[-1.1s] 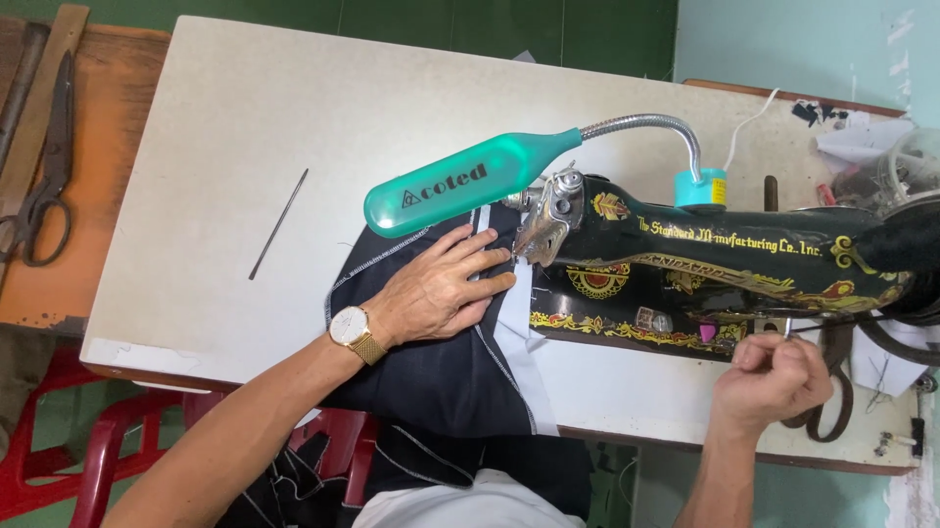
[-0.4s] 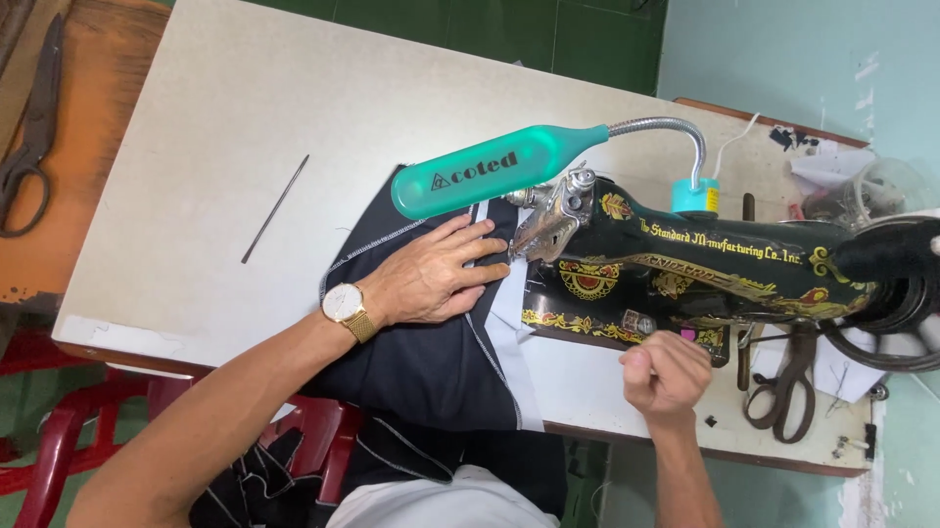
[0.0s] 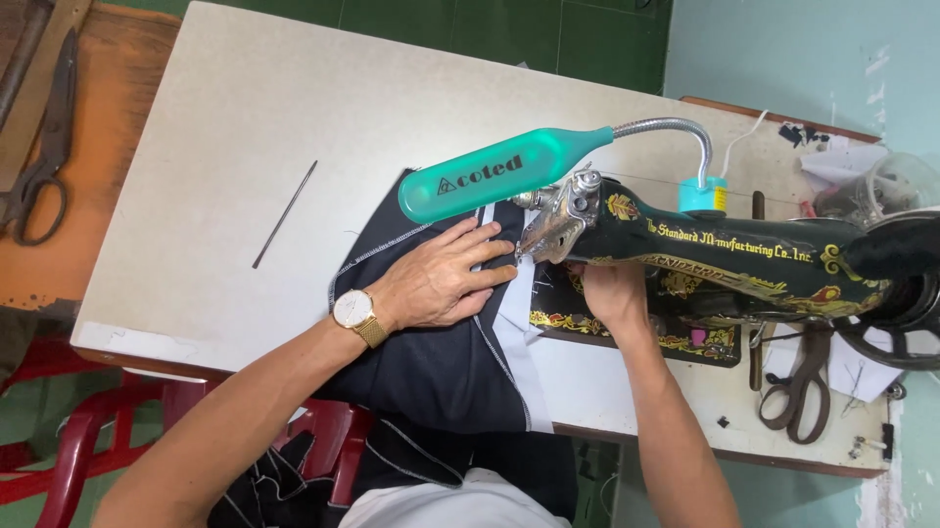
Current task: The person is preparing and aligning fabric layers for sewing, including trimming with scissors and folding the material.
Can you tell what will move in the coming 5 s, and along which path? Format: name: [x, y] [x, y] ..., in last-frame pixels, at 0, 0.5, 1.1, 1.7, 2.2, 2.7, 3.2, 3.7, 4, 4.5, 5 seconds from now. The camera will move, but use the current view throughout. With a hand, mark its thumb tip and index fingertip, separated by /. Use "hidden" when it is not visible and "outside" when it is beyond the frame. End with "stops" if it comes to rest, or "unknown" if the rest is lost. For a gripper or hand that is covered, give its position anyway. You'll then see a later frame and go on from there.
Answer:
dark fabric piece with white lining: [436, 323] [433, 320] [411, 363] [420, 348] [424, 358] [420, 354] [423, 355] [426, 364] [430, 361] [424, 355] [382, 380]
large dark metal scissors: [808, 374] [808, 374] [817, 373] [848, 454] [655, 422] [570, 408] [564, 398] [617, 421] [629, 436] [605, 431] [571, 423]
left hand: [494, 291]/[514, 274] [488, 301]/[511, 281] [466, 355]/[474, 323] [470, 353]/[479, 319] [478, 355]/[476, 325] [477, 356]/[471, 323] [478, 358]/[475, 324] [479, 333]/[489, 333] [507, 353]/[506, 357] [475, 316]/[469, 326] [409, 344]/[430, 349]
right hand: [580, 227]/[566, 254] [600, 266]/[575, 271] [799, 413]/[820, 381] [835, 508]/[861, 474] [686, 515]/[660, 473] [604, 470]/[584, 429] [593, 459]/[573, 422] [658, 493]/[626, 450] [672, 517]/[640, 469] [643, 504]/[618, 458] [616, 483]/[584, 457]

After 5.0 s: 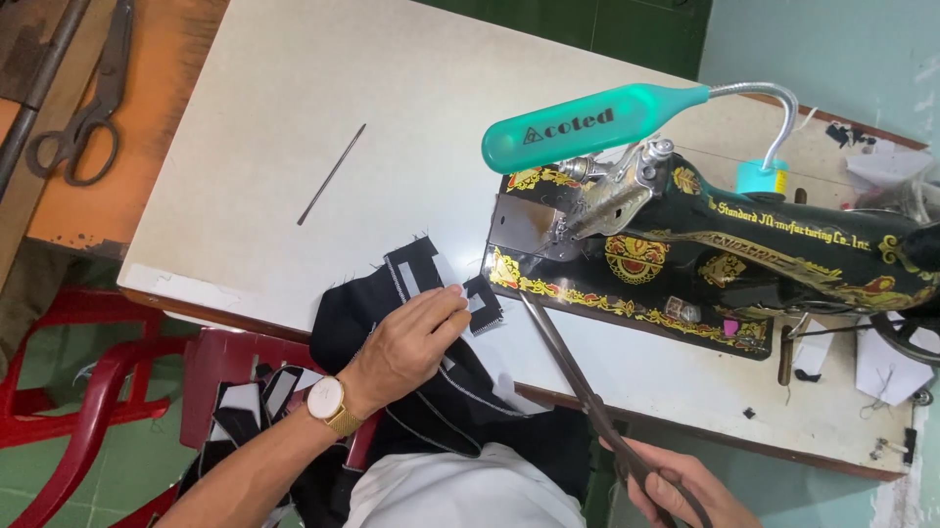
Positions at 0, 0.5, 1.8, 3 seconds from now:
dark fabric piece with white lining: [416, 343] [414, 348] [455, 348] [464, 354]
large dark metal scissors: [593, 403] [558, 367] [576, 414] [557, 408]
left hand: [443, 311]/[464, 316] [449, 317]/[467, 319] [518, 344]/[520, 344] [524, 361]/[527, 360]
right hand: [635, 464]/[600, 439] [587, 429]/[571, 390] [588, 493]/[596, 440] [548, 469]/[555, 429]

